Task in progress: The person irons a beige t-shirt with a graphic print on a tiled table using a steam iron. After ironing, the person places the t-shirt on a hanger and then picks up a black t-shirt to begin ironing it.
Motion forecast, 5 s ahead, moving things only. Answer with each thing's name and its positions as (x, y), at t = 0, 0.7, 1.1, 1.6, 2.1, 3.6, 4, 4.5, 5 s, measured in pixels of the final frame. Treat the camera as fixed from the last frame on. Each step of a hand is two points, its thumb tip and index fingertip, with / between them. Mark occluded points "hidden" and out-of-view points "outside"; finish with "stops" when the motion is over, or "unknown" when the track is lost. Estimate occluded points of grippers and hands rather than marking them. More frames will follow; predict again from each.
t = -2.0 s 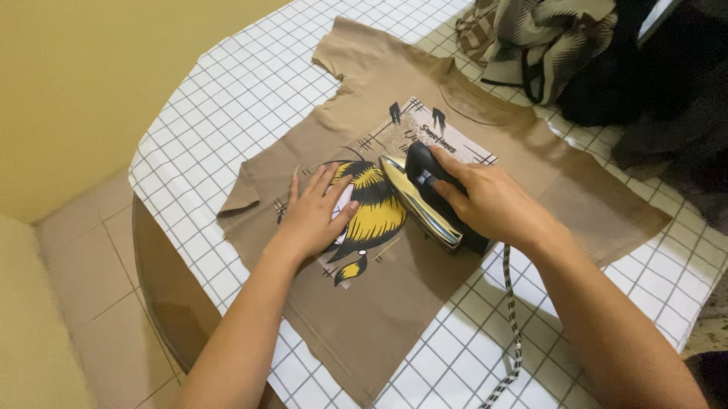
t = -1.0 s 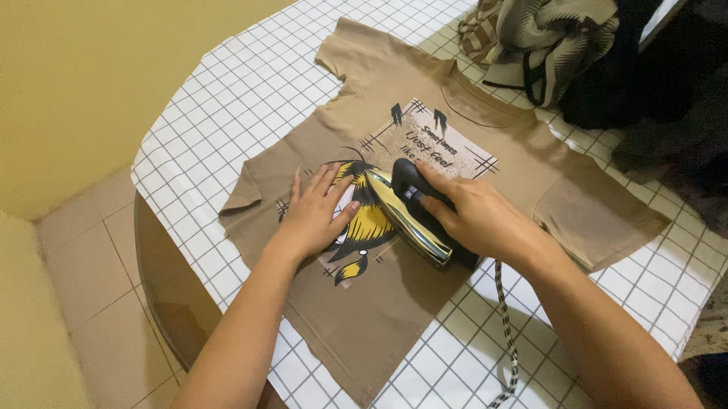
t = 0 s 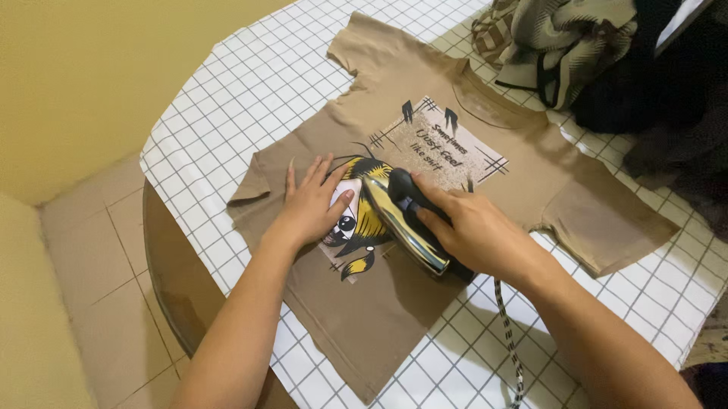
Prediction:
black and gold iron: (416, 224) (411, 225) (409, 226) (406, 235) (403, 236) (391, 257) (387, 263) (379, 270) (358, 292)
left hand: (351, 193)/(344, 165) (349, 190)/(343, 162) (349, 191)/(342, 164) (342, 187)/(338, 163) (344, 185)/(334, 161) (337, 184)/(330, 161) (338, 185)/(330, 160) (326, 180)/(316, 158) (306, 175)/(294, 153)
right hand: (422, 216)/(415, 175) (417, 216)/(411, 175) (415, 217)/(407, 176) (411, 228)/(402, 186) (409, 228)/(401, 183) (396, 245)/(390, 202) (389, 249)/(382, 204) (388, 269)/(377, 222) (371, 290)/(357, 239)

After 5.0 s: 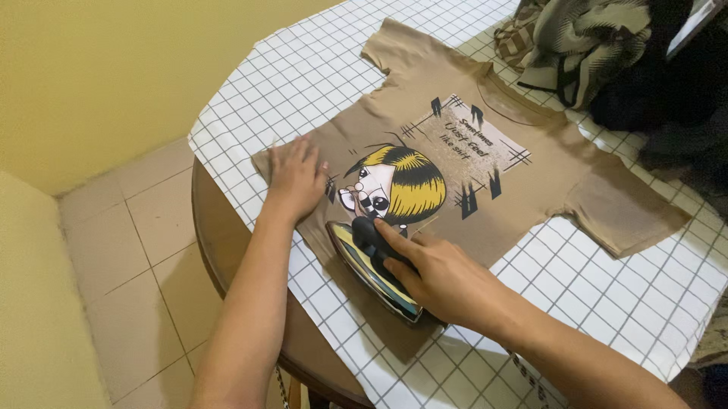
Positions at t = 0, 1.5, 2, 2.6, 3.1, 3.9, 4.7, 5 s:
black and gold iron: (378, 268) (365, 279) (377, 271) (387, 261) (403, 249) (409, 237) (420, 230) (423, 225)
left hand: (326, 164)/(315, 144) (327, 170)/(315, 148) (340, 167)/(333, 149) (344, 174)/(338, 155) (349, 175)/(338, 156) (354, 177)/(336, 154) (347, 181)/(342, 161) (359, 183)/(361, 160)
right hand: (391, 266)/(378, 220) (375, 278)/(358, 238) (385, 266)/(374, 226) (399, 258)/(383, 212) (412, 241)/(400, 201) (417, 228)/(408, 190) (427, 220)/(420, 184) (430, 215)/(425, 178)

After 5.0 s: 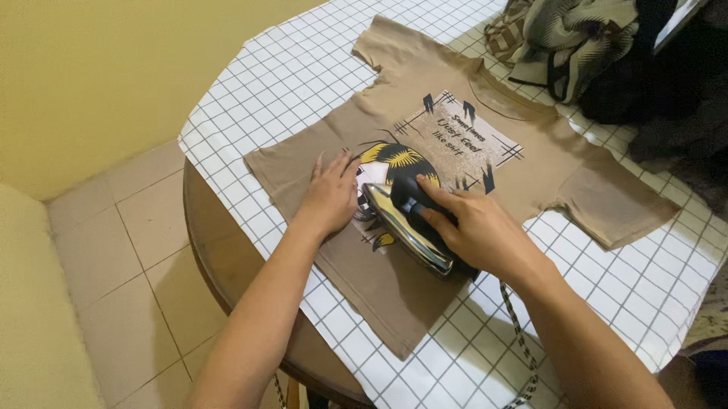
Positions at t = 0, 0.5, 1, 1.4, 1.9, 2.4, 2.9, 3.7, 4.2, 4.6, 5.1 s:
black and gold iron: (419, 225) (427, 222) (430, 221) (432, 216) (441, 210) (446, 209) (446, 207) (451, 200) (462, 186) (466, 183) (464, 180)
left hand: (355, 182)/(357, 160) (362, 185)/(357, 163) (369, 190)/(361, 162) (367, 190)/(371, 169) (375, 193)/(368, 167) (383, 200)/(375, 172) (391, 208)/(380, 172) (389, 209)/(386, 178) (390, 210)/(386, 177) (389, 210)/(386, 176) (395, 189)/(382, 172)
right hand: (425, 214)/(420, 178) (434, 210)/(429, 175) (435, 208)/(428, 174) (436, 201)/(431, 167) (449, 195)/(445, 160) (453, 192)/(449, 157) (455, 193)/(451, 161) (459, 187)/(454, 156) (467, 171)/(465, 137) stops

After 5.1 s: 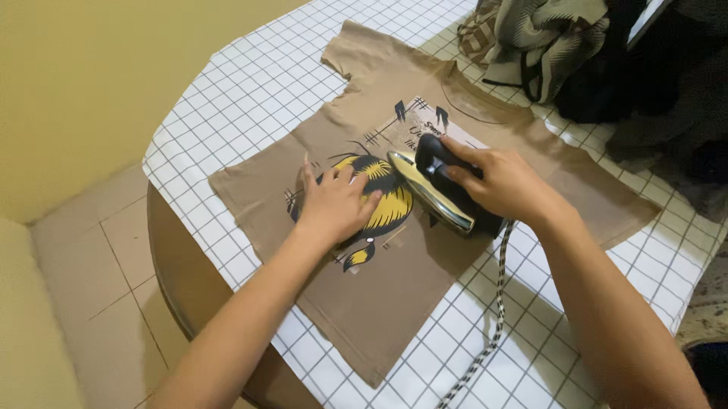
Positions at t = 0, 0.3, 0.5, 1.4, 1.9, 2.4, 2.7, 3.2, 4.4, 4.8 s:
black and gold iron: (441, 185) (441, 186) (442, 187) (449, 174) (447, 168) (449, 161) (454, 154) (459, 151) (477, 135) (487, 128)
left hand: (375, 197)/(361, 180) (386, 173)/(379, 151) (388, 172)/(378, 148) (395, 178)/(381, 152) stops
right hand: (447, 174)/(441, 139) (449, 173)/(444, 141) (450, 177)/(443, 145) (458, 161)/(454, 131) (453, 154)/(451, 123) (453, 146)/(450, 113) (459, 142)/(458, 106) (467, 139)/(468, 107) (486, 120)/(488, 91) (496, 115)/(500, 81)

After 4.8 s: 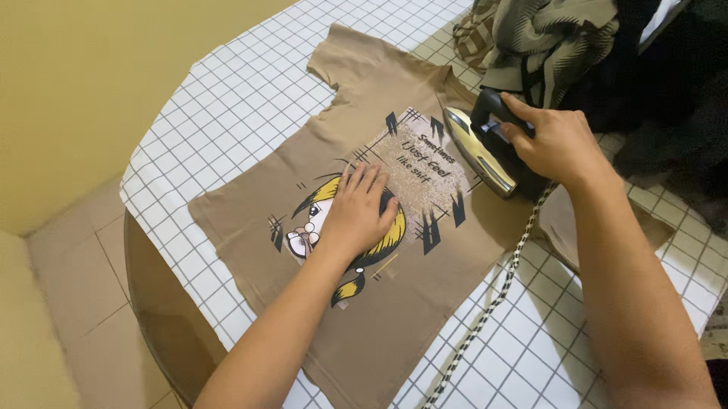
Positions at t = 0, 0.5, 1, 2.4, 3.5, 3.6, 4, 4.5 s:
black and gold iron: (493, 144) (499, 139) (503, 131) (477, 139) (384, 165) (379, 161) (382, 168) (380, 172)
beige graphic t-shirt: (391, 202) (391, 202) (391, 202) (391, 202) (393, 185) (388, 184) (388, 181) (399, 185)
left hand: (394, 202)/(384, 172) (394, 202)/(383, 174) (395, 202)/(385, 174) (419, 227)/(417, 211) (349, 157)/(366, 150) (344, 160)/(362, 150) (350, 160)/(368, 152) (350, 164)/(369, 159)
right hand: (503, 131)/(506, 93) (509, 124)/(515, 89) (512, 113)/(522, 80) (486, 121)/(501, 82) (535, 160)/(546, 141) (564, 165)/(572, 147) (598, 173)/(600, 143) (597, 186)/(622, 158)

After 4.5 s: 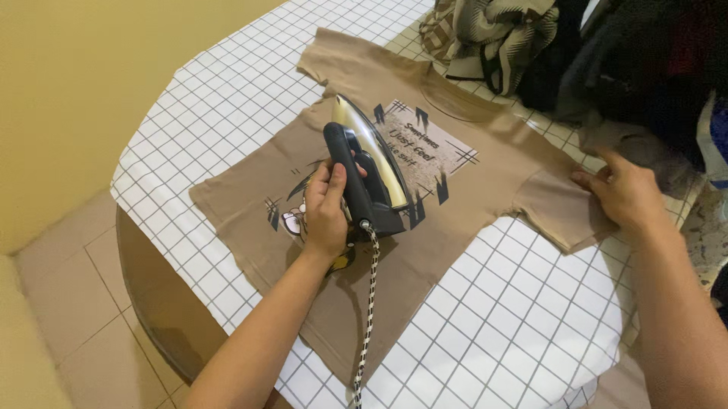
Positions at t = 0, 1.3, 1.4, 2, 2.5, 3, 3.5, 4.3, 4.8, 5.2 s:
black and gold iron: (366, 172) (297, 155) (300, 155) (337, 162) (375, 140) (433, 107) (423, 93) (421, 94) (416, 94) (413, 94)
beige graphic t-shirt: (384, 186) (386, 202) (388, 209) (396, 207) stops
left hand: (336, 165)/(354, 159) (260, 143)/(281, 134) (263, 143)/(283, 135) (307, 145)/(323, 141) (387, 131)/(391, 121) (390, 147)/(384, 131) (373, 186)/(366, 159) (355, 174)/(340, 146) stops
right hand: (572, 178)/(592, 150) (421, 378)/(421, 372) (422, 388)/(421, 380) (442, 241)/(425, 220) (392, 157)/(395, 117) (439, 98)/(446, 65) (423, 73)/(427, 41) (420, 74)/(425, 41) (415, 76)/(416, 43) (413, 80)/(415, 49)

